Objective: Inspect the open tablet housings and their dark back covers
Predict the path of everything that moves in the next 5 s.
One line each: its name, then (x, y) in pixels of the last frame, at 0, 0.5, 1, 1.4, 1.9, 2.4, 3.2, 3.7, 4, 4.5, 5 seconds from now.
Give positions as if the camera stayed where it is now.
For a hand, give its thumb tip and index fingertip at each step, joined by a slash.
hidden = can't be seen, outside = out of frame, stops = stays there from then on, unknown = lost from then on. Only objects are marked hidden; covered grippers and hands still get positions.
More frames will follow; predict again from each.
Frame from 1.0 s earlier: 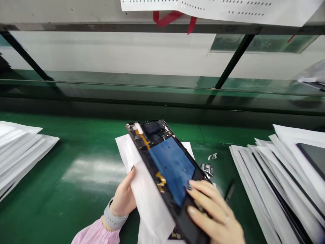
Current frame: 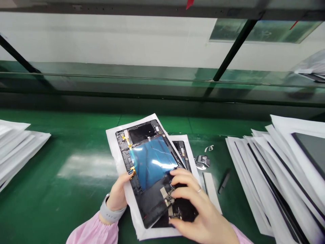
dark tablet housing with blue inner film: (152, 169) (162, 179) (163, 177) (168, 187) (176, 182) (173, 179) (176, 180) (174, 180) (172, 180) (171, 191) (171, 199)
white foam sheet: (145, 169) (157, 178) (161, 176) (168, 185) (176, 180) (173, 176) (177, 178) (177, 178) (175, 178) (172, 188) (175, 193)
left hand: (134, 171)/(140, 167) (135, 171)/(141, 172) (138, 165)/(147, 169) (140, 169)/(151, 172) (147, 180)/(151, 168) (148, 184)/(151, 166) (148, 185)/(150, 160) (148, 177)/(152, 169) (145, 177)/(149, 169) (135, 174)/(139, 175) (133, 176)/(135, 179)
right hand: (176, 204)/(174, 197) (185, 177)/(182, 182) (187, 170)/(186, 155) (187, 173)/(180, 164) (193, 171)/(188, 167) (191, 172)/(187, 166) (194, 171)/(190, 167) (194, 177)/(190, 173) (192, 180)/(188, 184) (192, 183)/(186, 174) (200, 210)/(190, 180)

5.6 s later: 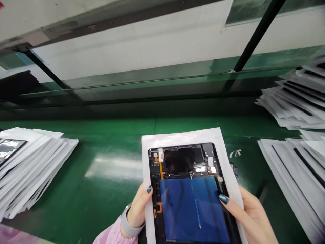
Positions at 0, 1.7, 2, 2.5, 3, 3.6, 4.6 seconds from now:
dark tablet housing with blue inner film: (191, 207) (191, 201) (189, 201) (189, 200) (191, 205) (190, 202) (193, 196)
white foam sheet: (192, 201) (191, 197) (189, 196) (189, 196) (191, 201) (190, 198) (193, 193)
right hand: (219, 191)/(209, 180) (221, 189)/(205, 181) (219, 188)/(202, 173) (221, 190)/(203, 175) (224, 200)/(208, 182) (226, 197)/(208, 182) (212, 177)/(208, 175)

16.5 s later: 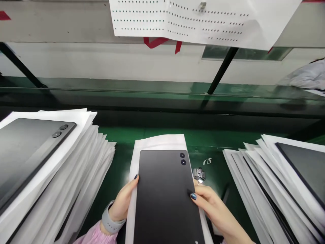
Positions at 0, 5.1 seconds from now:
white foam sheet: (167, 198) (168, 205)
right hand: (189, 193)/(189, 207) (208, 219)/(193, 205)

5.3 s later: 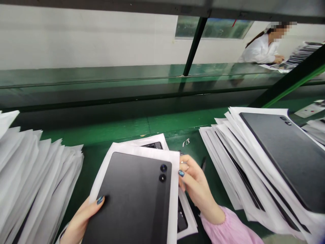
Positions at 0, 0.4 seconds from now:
dark tablet housing with grey back cover: (131, 210) (131, 197)
white foam sheet: (135, 205) (133, 197)
right hand: (179, 170)/(176, 167) (179, 208)/(181, 204)

